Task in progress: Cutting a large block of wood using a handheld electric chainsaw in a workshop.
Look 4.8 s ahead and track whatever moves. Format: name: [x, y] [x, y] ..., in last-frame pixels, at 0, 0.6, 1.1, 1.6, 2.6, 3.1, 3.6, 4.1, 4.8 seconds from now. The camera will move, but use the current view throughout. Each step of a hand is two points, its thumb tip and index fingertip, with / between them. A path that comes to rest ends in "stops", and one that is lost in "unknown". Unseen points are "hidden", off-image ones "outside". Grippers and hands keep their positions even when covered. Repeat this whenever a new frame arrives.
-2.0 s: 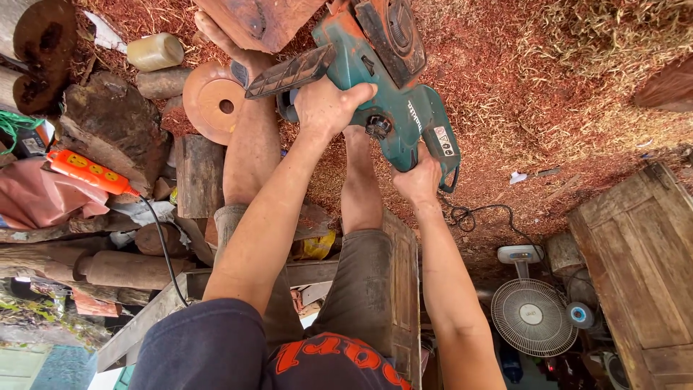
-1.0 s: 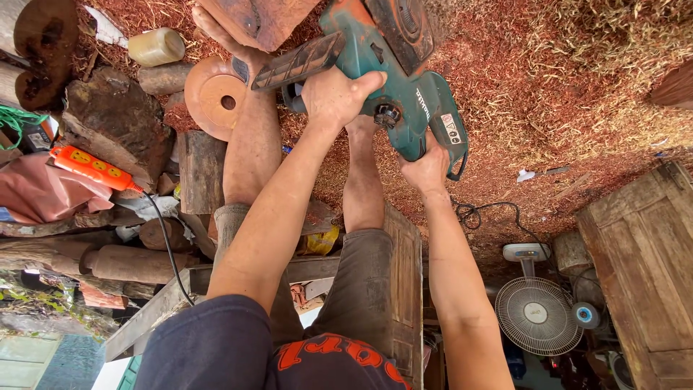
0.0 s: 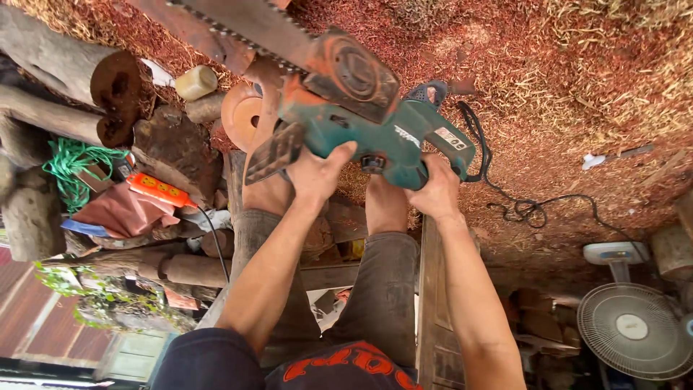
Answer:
teal electric chainsaw: [363, 128] [385, 79] [385, 76] [385, 75] [385, 66] [387, 61] [384, 61] stops
left hand: [354, 142]/[333, 125] [363, 87]/[342, 82] [368, 81]/[348, 82] [367, 78]/[346, 76] [367, 68]/[346, 75] [368, 63]/[342, 75] [364, 61]/[340, 72] [364, 62]/[342, 76] [359, 60]/[338, 75]
right hand: [406, 178]/[420, 157] [414, 148]/[427, 130] [415, 146]/[427, 127] [418, 143]/[428, 123] [420, 146]/[433, 125] [425, 149]/[436, 127] [419, 150]/[431, 127] [418, 150]/[430, 128] [418, 156]/[429, 136]

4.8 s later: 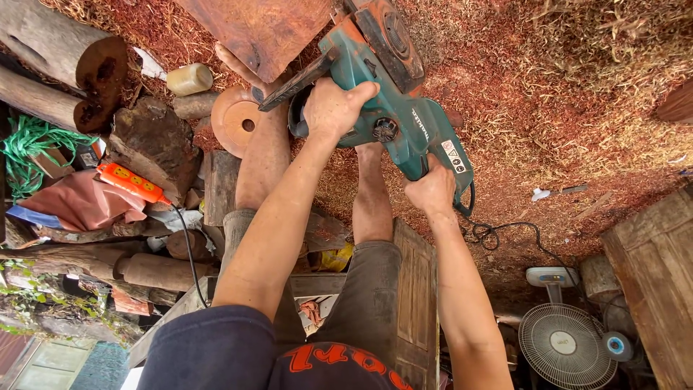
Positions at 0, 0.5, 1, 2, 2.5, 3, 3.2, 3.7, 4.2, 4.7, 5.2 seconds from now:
left hand: [375, 90]/[350, 99] [370, 89]/[347, 102] [367, 87]/[347, 96] [388, 84]/[367, 92] [383, 83]/[356, 88] [379, 81]/[356, 89] [377, 81]/[353, 88] [372, 82]/[350, 85] [372, 83]/[351, 88] [386, 82]/[353, 85] [389, 79]/[361, 84]
right hand: [409, 178]/[420, 161] [405, 181]/[418, 163] [402, 182]/[417, 164] [414, 160]/[423, 143] [413, 168]/[423, 149] [414, 174]/[421, 153] [414, 176]/[420, 155] [408, 180]/[416, 163] [405, 180]/[413, 162] [412, 168]/[417, 150] [413, 164]/[416, 145]

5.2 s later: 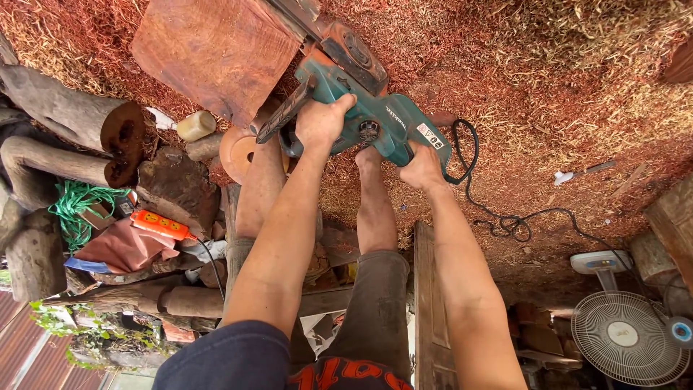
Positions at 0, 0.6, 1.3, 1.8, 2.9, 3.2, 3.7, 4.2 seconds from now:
left hand: [354, 98]/[332, 106] [358, 96]/[335, 112] [350, 100]/[332, 106] [347, 99]/[331, 106] [343, 95]/[332, 110] [340, 96]/[331, 110] [340, 94]/[332, 109] [351, 92]/[329, 100]
right hand: [401, 171]/[402, 152] [401, 162]/[402, 144] [400, 176]/[402, 160] [397, 183]/[402, 161] [397, 190]/[400, 168] [398, 191]/[402, 170] [396, 192]/[401, 172] [403, 177]/[404, 159]

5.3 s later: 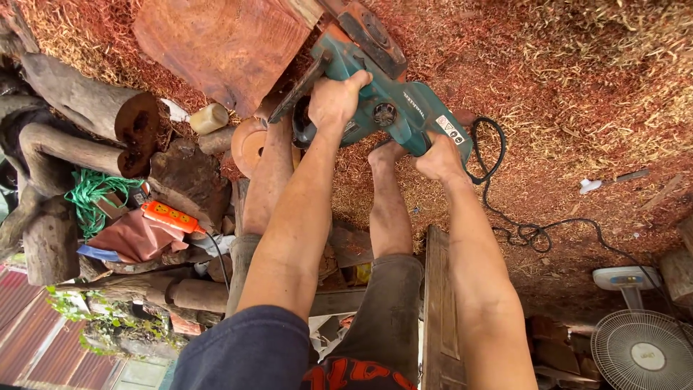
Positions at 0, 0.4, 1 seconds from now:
teal electric chainsaw: [384, 87] [409, 84] [483, 43]
left hand: [369, 77]/[345, 87] [406, 86]/[380, 103] [482, 59]/[447, 35]
right hand: [416, 161]/[419, 144] [430, 162]/[442, 137] [497, 107]/[522, 87]

